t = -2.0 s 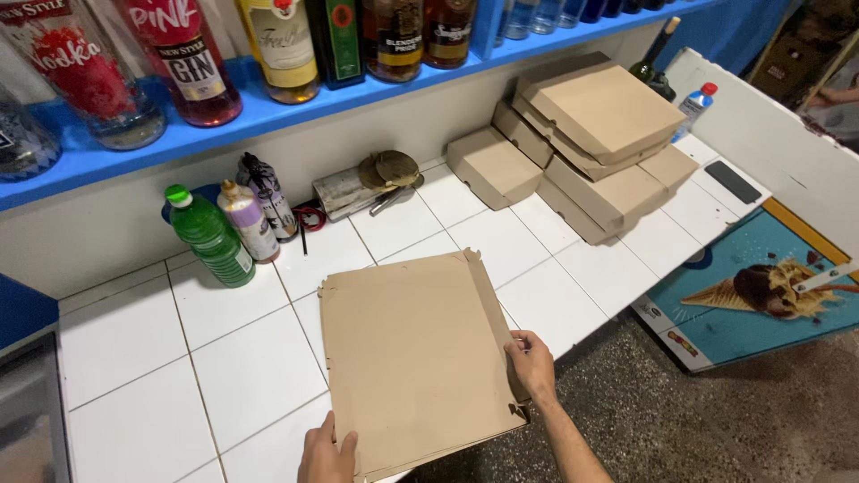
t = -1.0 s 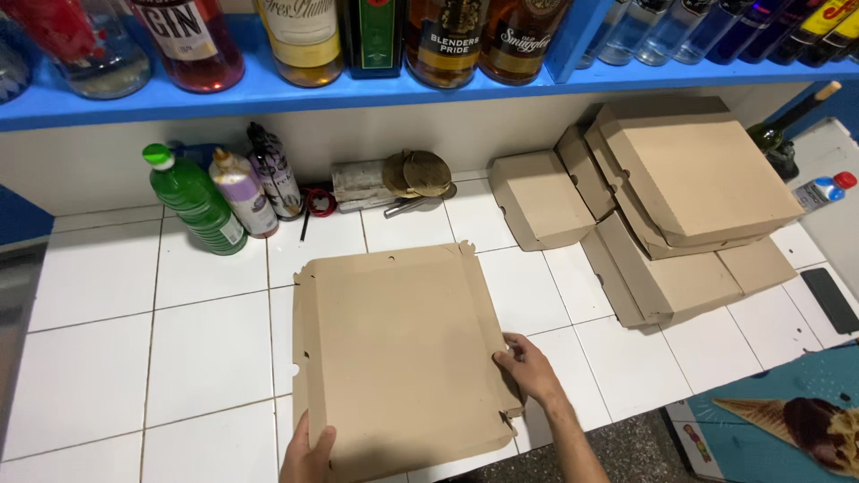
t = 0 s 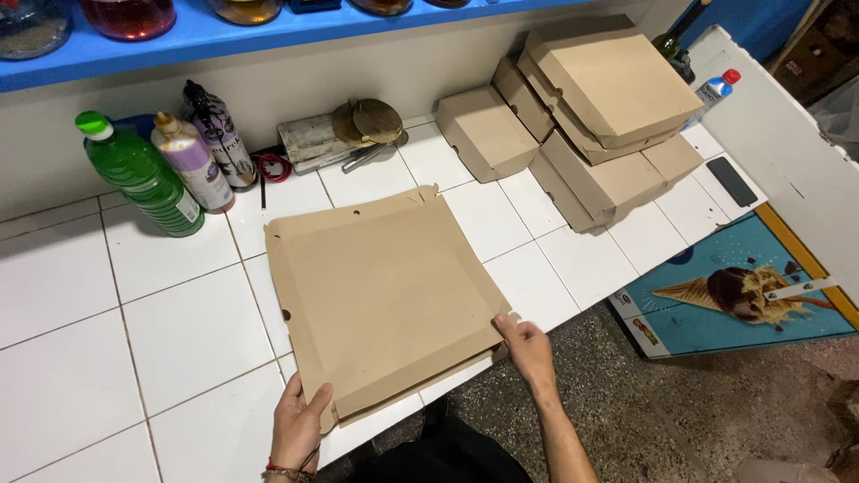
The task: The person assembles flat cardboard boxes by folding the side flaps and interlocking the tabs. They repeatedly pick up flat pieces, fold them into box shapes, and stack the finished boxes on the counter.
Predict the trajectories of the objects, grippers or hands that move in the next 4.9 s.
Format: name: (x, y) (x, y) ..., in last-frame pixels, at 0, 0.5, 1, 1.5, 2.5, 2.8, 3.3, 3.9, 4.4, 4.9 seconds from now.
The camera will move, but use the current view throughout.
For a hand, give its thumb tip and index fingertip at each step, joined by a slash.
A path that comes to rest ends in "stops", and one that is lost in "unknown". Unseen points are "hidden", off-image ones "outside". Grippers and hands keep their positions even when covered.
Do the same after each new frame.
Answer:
cardboard box blank with notched flaps (first tray): (387, 302) (441, 292) (424, 289) (382, 282) (391, 270) (382, 263) (341, 279) (311, 299) (310, 295) (322, 302)
flat cardboard box blank: (416, 384) (446, 276) stops
left hand: (328, 385)/(315, 362) (361, 404)/(342, 373) (319, 405)/(325, 398) (342, 387)/(335, 408) (485, 302)/(482, 309) (453, 321)/(452, 317) (407, 354)/(406, 359) (388, 381)/(386, 388) (398, 381)/(384, 384) (403, 392)/(384, 395)
right hand: (499, 321)/(507, 341) (495, 344)/(497, 333) (482, 335)/(489, 325) (512, 309)/(523, 331) (503, 274)/(484, 267) (474, 301)/(460, 293) (415, 329)/(416, 331) (404, 364)/(396, 361) (397, 366)/(392, 363) (399, 387)/(393, 381)

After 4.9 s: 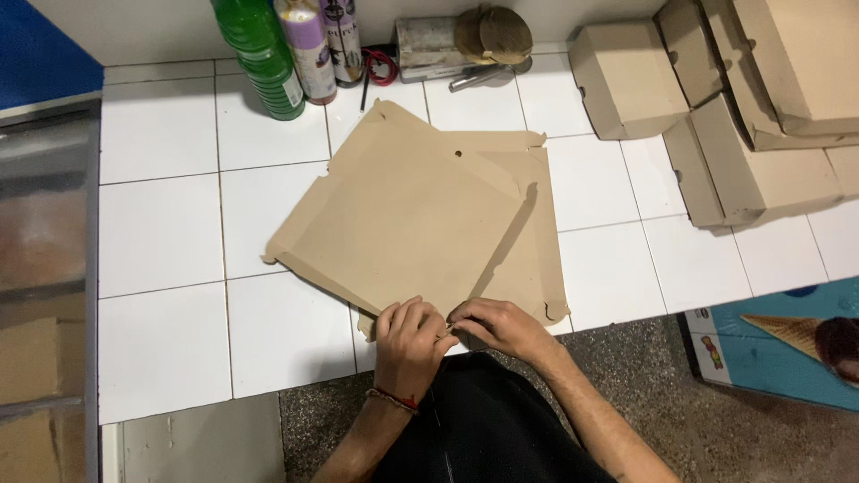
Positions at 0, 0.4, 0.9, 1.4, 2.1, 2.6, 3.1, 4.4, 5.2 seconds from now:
cardboard box blank with notched flaps (first tray): (403, 221) (396, 233) (451, 247) (498, 206) (456, 216) (446, 210) (440, 206) (455, 229) (452, 217)
left hand: (460, 335)/(440, 331) (433, 353)/(434, 352) (457, 386)/(458, 369) (378, 308)/(410, 280) (449, 335)/(448, 338) (426, 330)/(428, 328) (420, 320)/(421, 321) (420, 343)/(423, 336) (422, 299)/(424, 280)
right hand: (457, 328)/(452, 321) (509, 289)/(499, 271) (552, 237)/(546, 195) (581, 290)/(571, 275) (475, 326)/(472, 319) (455, 301)/(458, 304) (453, 306)/(452, 306) (569, 261)/(546, 238) (511, 321)/(498, 290)

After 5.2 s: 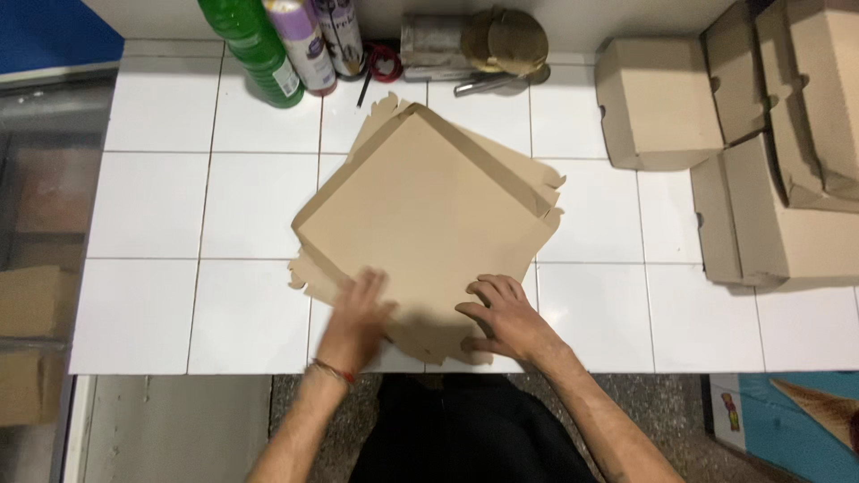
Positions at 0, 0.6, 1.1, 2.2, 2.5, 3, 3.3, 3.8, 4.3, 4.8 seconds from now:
cardboard box blank with notched flaps (first tray): (423, 228) (385, 219) (346, 219) (395, 219) (440, 180) (410, 205) (387, 207) (374, 206) (370, 209) (385, 211)
left hand: (378, 308)/(385, 288) (369, 342)/(362, 334) (323, 319)/(316, 325) (332, 331)/(334, 331) (327, 277)/(334, 264) (426, 322)/(423, 314) (395, 315)/(391, 311) (385, 333)/(378, 329) (374, 323)/(370, 326) (387, 324)/(375, 327)
right hand: (463, 347)/(458, 312) (390, 322)/(396, 321) (357, 318)/(360, 313) (484, 315)/(474, 292) (503, 320)/(507, 310) (441, 333)/(442, 322) (441, 326)/(440, 313) (407, 305)/(413, 305) (394, 301)/(400, 301) (407, 312)/(397, 297)

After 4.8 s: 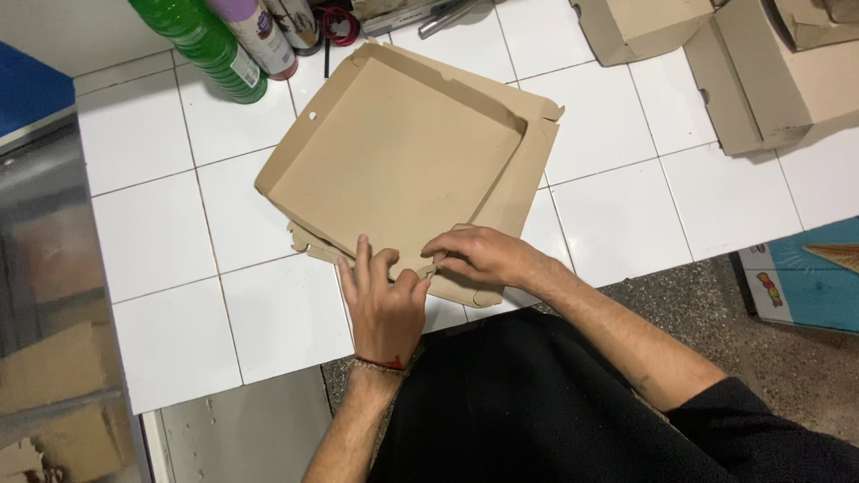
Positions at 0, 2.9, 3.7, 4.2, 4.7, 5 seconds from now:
cardboard box blank with notched flaps (first tray): (393, 164) (523, 175) (527, 192) stops
flat cardboard box blank: (523, 181) (523, 181) (523, 181) (523, 181) (523, 181) (334, 248)
cardboard box blank with round hole (second tray): hidden (267, 269) (262, 272) (277, 265) (175, 277) (198, 305)
left hand: (424, 281)/(414, 287) (165, 357)/(170, 365) (160, 369)/(170, 356) (186, 339)/(204, 325) (122, 374)/(117, 350) (121, 387)/(114, 368)
right hand: (441, 264)/(426, 252) (502, 276)/(499, 277) (379, 249)/(391, 249) (376, 264)/(390, 232) (359, 281)/(355, 280) (341, 309)/(350, 299)

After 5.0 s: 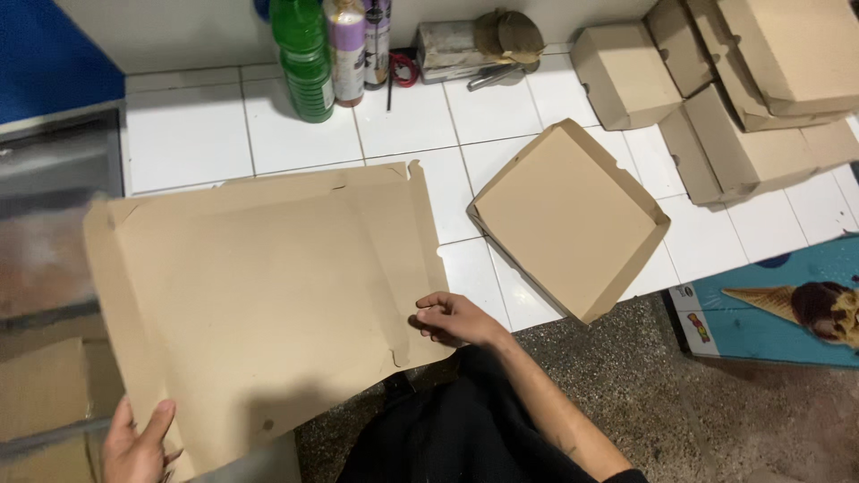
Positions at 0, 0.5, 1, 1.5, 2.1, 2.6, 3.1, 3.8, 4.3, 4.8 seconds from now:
flat cardboard box blank: (396, 262) (340, 273) (337, 278) (349, 273) (283, 315) outside outside stops
cardboard box blank with round hole (second tray): (248, 315) (155, 343) (37, 379) outside outside outside outside (338, 257) (345, 257) (361, 244)
right hand: (419, 314)/(417, 308) (440, 319)/(457, 308) (436, 319)/(449, 315) (431, 320)/(436, 297) (348, 333)/(331, 308) outside outside (438, 228)/(444, 234) (437, 280)/(429, 254) (417, 365)/(416, 357)

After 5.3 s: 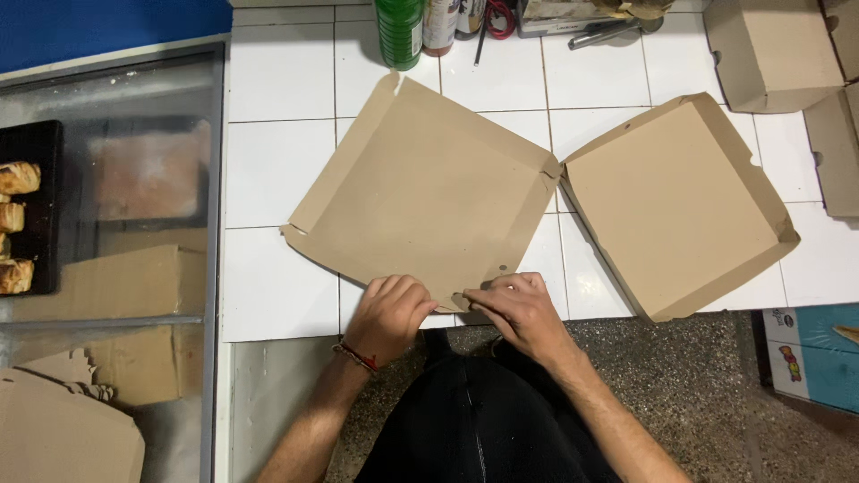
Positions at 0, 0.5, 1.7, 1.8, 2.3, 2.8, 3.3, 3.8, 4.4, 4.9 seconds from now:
cardboard box blank with round hole (second tray): (423, 199) (414, 186) (354, 201) (353, 199) (343, 209) (343, 210) (339, 215) (353, 231) (343, 200) (339, 203)
left hand: (436, 302)/(423, 305) (454, 295)/(441, 297) (290, 298)/(311, 295) (319, 291)/(337, 283) (421, 284)/(421, 283) (420, 278)/(421, 282) (424, 281)/(429, 279) (416, 331)/(422, 331) (284, 295)/(301, 289) (414, 277)/(410, 278)
right hand: (478, 306)/(466, 293) (460, 308)/(462, 304) (506, 256)/(483, 215) (485, 255)/(463, 228) (456, 272)/(455, 268) (456, 272)/(452, 268) (441, 289)/(442, 284) (468, 279)/(466, 273) (478, 251)/(456, 231) (450, 270)/(450, 267)

